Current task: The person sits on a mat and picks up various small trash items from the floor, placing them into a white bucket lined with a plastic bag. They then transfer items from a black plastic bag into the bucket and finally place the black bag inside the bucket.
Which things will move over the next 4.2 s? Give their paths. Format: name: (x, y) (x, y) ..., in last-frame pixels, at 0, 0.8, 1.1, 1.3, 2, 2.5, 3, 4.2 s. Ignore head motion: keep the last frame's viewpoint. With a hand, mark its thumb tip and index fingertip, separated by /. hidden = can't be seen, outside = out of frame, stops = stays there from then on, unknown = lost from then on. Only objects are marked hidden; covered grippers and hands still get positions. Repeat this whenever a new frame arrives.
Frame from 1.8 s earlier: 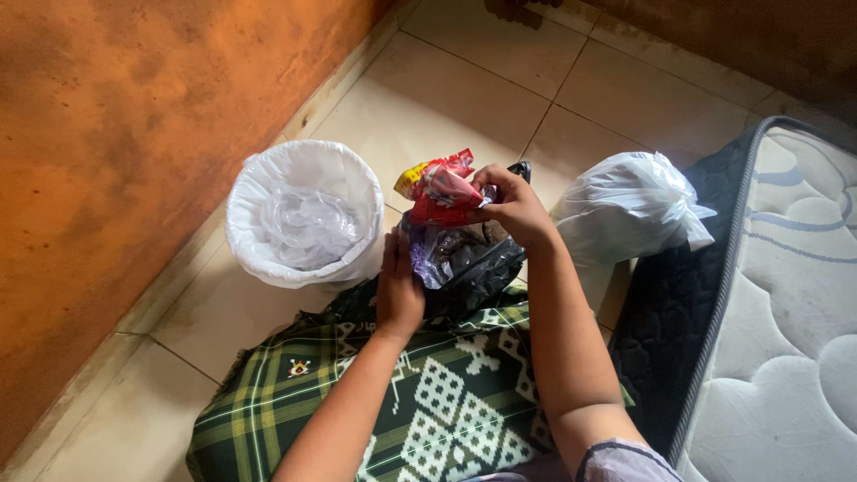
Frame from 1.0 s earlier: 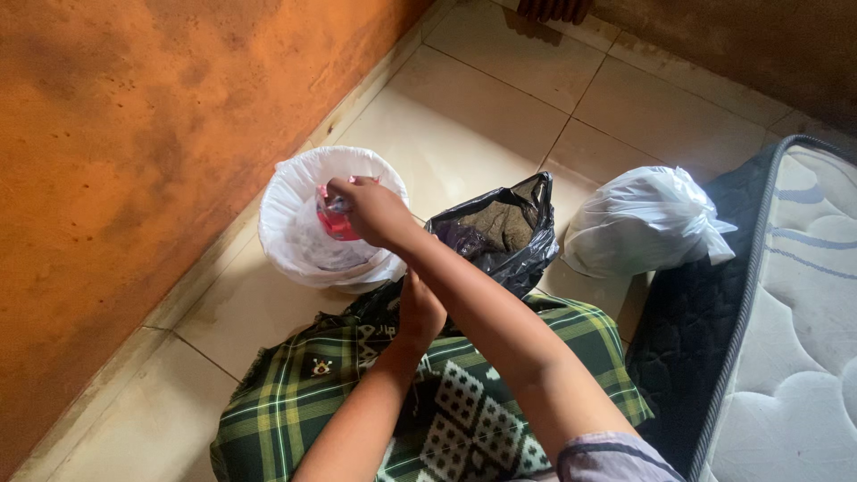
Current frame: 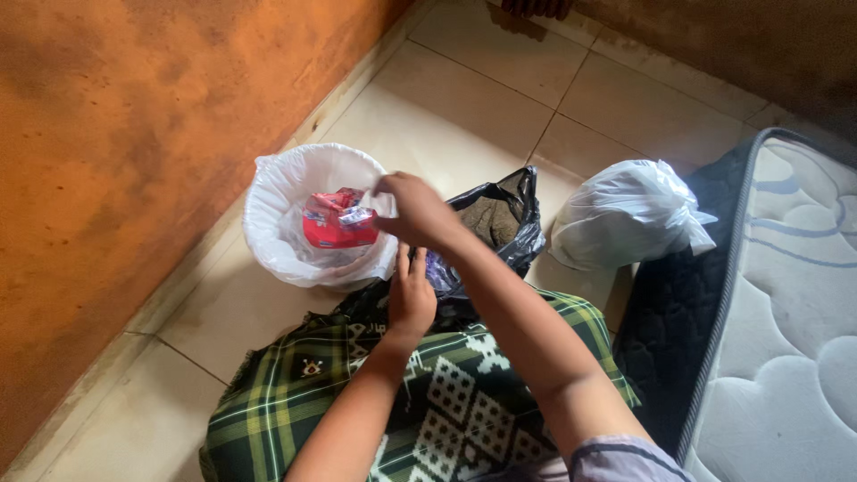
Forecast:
clear printed plastic wrapper: (443, 272) (438, 248) (440, 248) (442, 247) (466, 223) (400, 172) (301, 190) (300, 214)
black plastic bag: (493, 236) (471, 253) (471, 253) (472, 252) (483, 263) (484, 252) (491, 238) (484, 260)
left hand: (421, 279)/(420, 241) (415, 281)/(416, 243) (413, 282)/(415, 242) (413, 281)/(415, 242) (418, 282)/(417, 239) (420, 278)/(419, 238) (453, 274)/(431, 238) (423, 279)/(427, 241)
right hand: (377, 223)/(376, 197) (452, 257)/(449, 229) (456, 259)/(449, 228) (456, 243)/(453, 238) (498, 210)/(498, 203) (436, 188)/(438, 179) (332, 184)/(327, 178) (430, 215)/(425, 203)

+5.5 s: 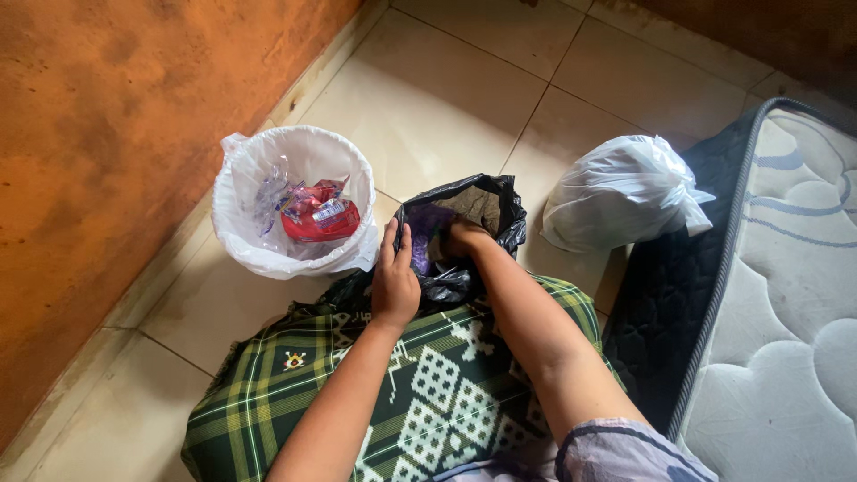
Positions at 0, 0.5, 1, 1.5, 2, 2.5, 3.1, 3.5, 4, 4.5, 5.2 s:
right hand: (444, 251)/(443, 230) (444, 254)/(446, 244) (445, 249)/(447, 245) (445, 249)/(446, 242) (446, 245)/(447, 241) (445, 245)/(443, 240) (448, 247)/(448, 243) (447, 246)/(447, 242) (447, 247)/(450, 243) (441, 266)/(444, 259) (437, 254)/(442, 252)

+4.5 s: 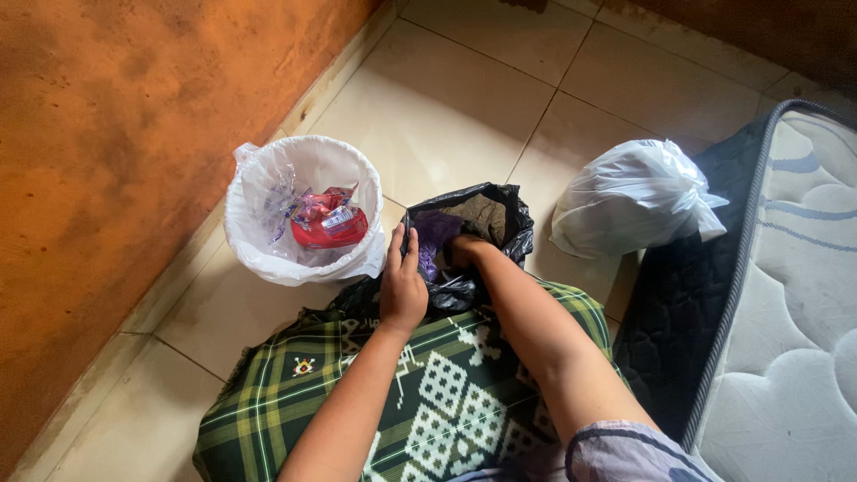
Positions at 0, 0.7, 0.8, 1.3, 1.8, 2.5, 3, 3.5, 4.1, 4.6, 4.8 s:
brown cardboard piece: hidden hidden hidden hidden (456, 220) (369, 200) (368, 218) stops
black plastic bag: (466, 246) (468, 243) (468, 241) (469, 243) (472, 250) (488, 232) (471, 247) (462, 241) (467, 252) (467, 256) (465, 260)
left hand: (411, 269)/(413, 229) (411, 270)/(413, 229) (411, 270)/(413, 229) (412, 270)/(413, 229) (414, 269)/(414, 229) (416, 269)/(417, 234) (421, 268)/(420, 234) (417, 274)/(397, 236) (412, 277)/(409, 238) (409, 295)/(405, 255) (408, 292)/(403, 253)
right hand: (452, 268)/(455, 261) (449, 256)/(454, 254) (450, 255)/(455, 251) (453, 236)/(455, 233) (470, 211)/(463, 202) (389, 202)/(389, 163) (462, 236)/(445, 212) (496, 254)/(487, 249) (489, 293)/(499, 289) (427, 263)/(442, 253) (436, 276)/(443, 269)

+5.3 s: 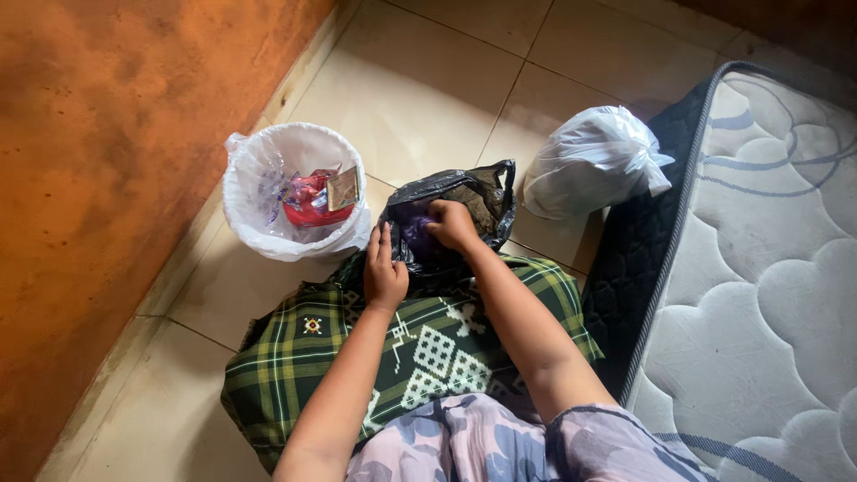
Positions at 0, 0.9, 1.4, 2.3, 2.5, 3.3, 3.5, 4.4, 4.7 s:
purple plastic bag: (422, 230) (443, 214) (338, 167) (321, 205) (325, 203) (306, 190) stops
small white and green packet: hidden hidden hidden (446, 234) (446, 234) (446, 234) (446, 234) (435, 235) (433, 215)
left hand: (394, 260)/(385, 223) (399, 265)/(387, 226) (402, 263)/(395, 229) (432, 255)/(412, 222) (433, 254)/(411, 221) (400, 259)/(394, 223) stops
right hand: (429, 227)/(430, 214) (473, 198)/(486, 194) (377, 169)/(374, 135) (330, 237)/(288, 199) (340, 234)/(291, 193) (436, 213)/(433, 208) (441, 227)/(438, 221) (442, 232)/(442, 225) (446, 209)/(443, 208)

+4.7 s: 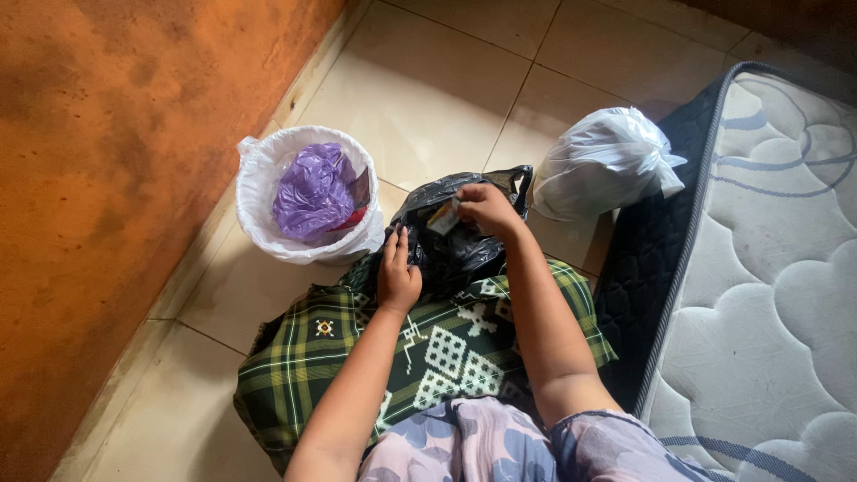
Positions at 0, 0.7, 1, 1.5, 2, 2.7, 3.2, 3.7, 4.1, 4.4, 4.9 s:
small white and green packet: (445, 217) (339, 213) hidden hidden hidden hidden hidden hidden hidden hidden hidden
black plastic bag: (458, 233) (467, 224) (462, 229) (459, 226) (456, 227) (470, 222) (459, 229) (452, 228) (460, 190) (466, 175) (404, 180)
left hand: (408, 264)/(404, 226) (410, 263)/(403, 226) (414, 264)/(405, 227) (408, 264)/(402, 228) (405, 265)/(399, 228) (408, 263)/(403, 233) (406, 265)/(400, 228) (402, 266)/(396, 229) (407, 261)/(398, 228) (411, 253)/(395, 223) (397, 246)/(385, 208)
right hand: (457, 211)/(454, 209) (367, 172)/(360, 150) (426, 200)/(421, 199) (454, 241)/(445, 227) (449, 236)/(450, 235) (371, 221)/(360, 182) (421, 201)/(425, 156) (497, 210)/(514, 187) (520, 188)/(529, 163) (531, 192)/(539, 157) (410, 228)/(408, 193)

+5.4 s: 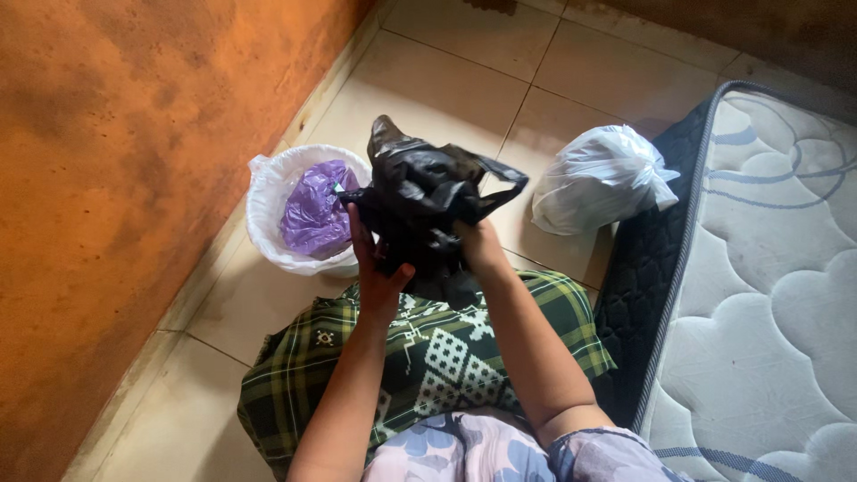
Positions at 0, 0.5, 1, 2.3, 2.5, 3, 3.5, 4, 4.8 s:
black plastic bag: (422, 208) (338, 233) (303, 189) (333, 223) (336, 219) (332, 219) (315, 216) stops
knotted white plastic bag: (601, 179) (601, 179) (601, 179) (601, 179) (601, 179) (601, 179) (581, 179) (539, 170) (412, 246)
left hand: (408, 273)/(349, 210) (334, 244)/(336, 231) (320, 223)/(275, 171) (350, 235)/(342, 218) (358, 238)/(345, 218) (343, 228)/(325, 201) (397, 249)/(390, 220) (410, 269)/(403, 240) (397, 266)/(387, 245)
right hand: (455, 228)/(447, 212) (379, 287)/(379, 203) (332, 215)/(312, 171) (348, 247)/(344, 221) (350, 246)/(343, 223) (338, 205)/(329, 192) (595, 155)/(629, 149) (561, 181)/(572, 179) (430, 231)/(424, 224)

